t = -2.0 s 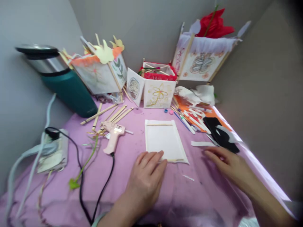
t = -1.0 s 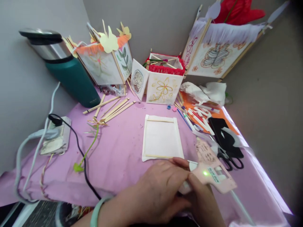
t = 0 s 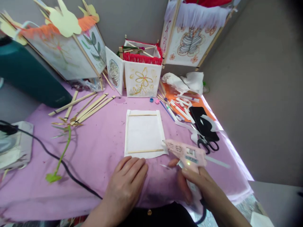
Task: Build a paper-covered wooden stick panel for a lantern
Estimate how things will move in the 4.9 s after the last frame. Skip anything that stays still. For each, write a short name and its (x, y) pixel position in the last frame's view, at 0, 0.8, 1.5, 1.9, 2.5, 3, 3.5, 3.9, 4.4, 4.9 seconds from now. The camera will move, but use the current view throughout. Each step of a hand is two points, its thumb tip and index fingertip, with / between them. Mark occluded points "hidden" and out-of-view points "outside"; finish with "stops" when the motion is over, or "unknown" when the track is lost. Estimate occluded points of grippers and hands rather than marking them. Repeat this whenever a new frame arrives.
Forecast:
pink hot glue gun: (188, 156) (148, 156) (146, 158) (151, 158) (164, 157) (176, 158) (187, 161) (190, 161) (195, 162) (190, 162)
left hand: (141, 174)/(149, 166) (126, 172)/(133, 162) stops
right hand: (181, 166)/(171, 163) (143, 172)/(145, 188) (141, 173)/(148, 197) (145, 171)/(154, 198) (156, 169)/(166, 195) (170, 169)/(178, 194) (177, 168)/(185, 192) (181, 168)/(191, 199) (184, 169)/(193, 202) (181, 170)/(193, 206)

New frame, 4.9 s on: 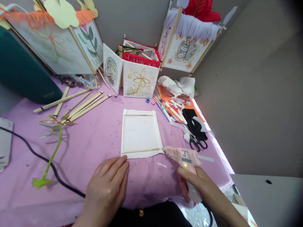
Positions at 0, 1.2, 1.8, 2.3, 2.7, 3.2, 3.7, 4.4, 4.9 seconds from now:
pink hot glue gun: (185, 159) (95, 110) stops
left hand: (124, 171)/(131, 163) (97, 124)/(86, 126) (148, 158)/(147, 151) (149, 155)/(149, 151) (150, 154)/(149, 151) (150, 150)/(150, 152) (149, 147)/(149, 150) stops
right hand: (177, 167)/(188, 199) (167, 153)/(165, 151) (164, 155)/(163, 152) (164, 153)/(163, 152) (165, 151)/(162, 151) (165, 149)/(162, 149) (165, 147)/(163, 145) (164, 145)/(165, 149) (161, 153)/(154, 150)

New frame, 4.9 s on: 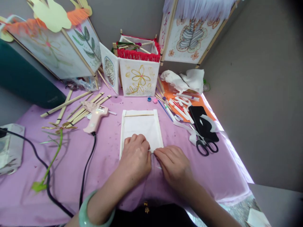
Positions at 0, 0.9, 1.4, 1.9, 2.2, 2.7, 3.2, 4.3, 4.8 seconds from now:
left hand: (148, 150)/(149, 152) (120, 163)/(119, 161) (121, 164)/(121, 163) (119, 158)/(122, 159) (119, 154)/(122, 156) (117, 150)/(120, 149) (134, 165)/(139, 154) (144, 161)/(149, 154) (140, 163)/(146, 151)
right hand: (161, 158)/(153, 154) (149, 155)/(146, 148) (144, 153)/(141, 153) (144, 151)/(143, 154) (144, 149)/(143, 153) (145, 149)/(145, 152) (147, 147)/(145, 148) (155, 158)/(147, 154) (170, 154)/(162, 148)

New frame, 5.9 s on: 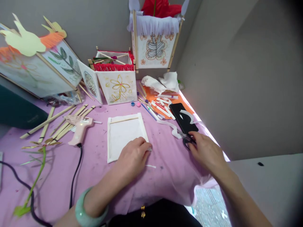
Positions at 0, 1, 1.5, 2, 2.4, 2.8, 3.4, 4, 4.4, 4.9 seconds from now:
black-handled scissors: (186, 137) (171, 156) (169, 155) (166, 155) (165, 154) (163, 154) (170, 143) (170, 140) (170, 140) (167, 138)
left hand: (147, 150)/(151, 149) (147, 146)/(148, 149) (147, 145)/(147, 149) (148, 145)/(149, 149) (148, 144)/(148, 148) (148, 145)/(148, 148) (142, 151)/(145, 152) (145, 161)/(151, 151) (148, 155)/(149, 153) (137, 155)/(145, 147)
right hand: (191, 142)/(189, 135) (180, 163)/(172, 158) (178, 162)/(172, 158) (175, 160)/(169, 158) (174, 160)/(168, 157) (170, 160)/(165, 156) (175, 150)/(170, 141) (174, 146)/(172, 142) (175, 146)/(172, 142) (159, 151)/(152, 150)

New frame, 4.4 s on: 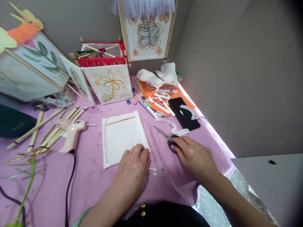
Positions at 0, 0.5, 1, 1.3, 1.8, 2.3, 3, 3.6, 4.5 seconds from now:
white paper-covered stick panel: (124, 137) (124, 137) (126, 137) (128, 136) (135, 146) (121, 141) (125, 141) stops
black-handled scissors: (169, 139) (166, 139) (166, 139) (166, 139) (169, 142) (173, 146) (178, 154) (178, 157) (170, 155)
left hand: (147, 158)/(148, 155) (134, 159)/(143, 150) (105, 148)/(107, 142) (102, 140)/(102, 135) (112, 146)/(110, 141) (117, 165)/(121, 173) (152, 150)/(152, 150) stops
right hand: (175, 146)/(173, 141) (159, 153)/(151, 151) (150, 151)/(145, 152) (163, 145)/(160, 142) (175, 147)/(173, 144) (181, 150)/(180, 148) (187, 158)/(181, 151) (187, 161)/(181, 154) (179, 157)/(169, 155)

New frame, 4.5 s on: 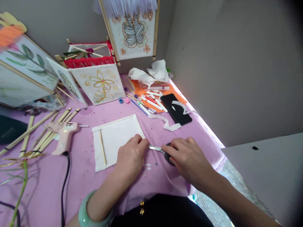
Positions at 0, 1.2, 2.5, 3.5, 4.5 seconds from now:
black-handled scissors: (163, 150) (174, 141) (172, 144) stops
left hand: (144, 145)/(145, 147) (143, 155)/(147, 151) (95, 130)/(99, 126) (105, 176)/(106, 174) (108, 169)/(109, 169)
right hand: (172, 151)/(162, 150) (180, 143)/(172, 138) (132, 173)/(128, 173) (110, 168)/(113, 171) (144, 148)/(146, 150)

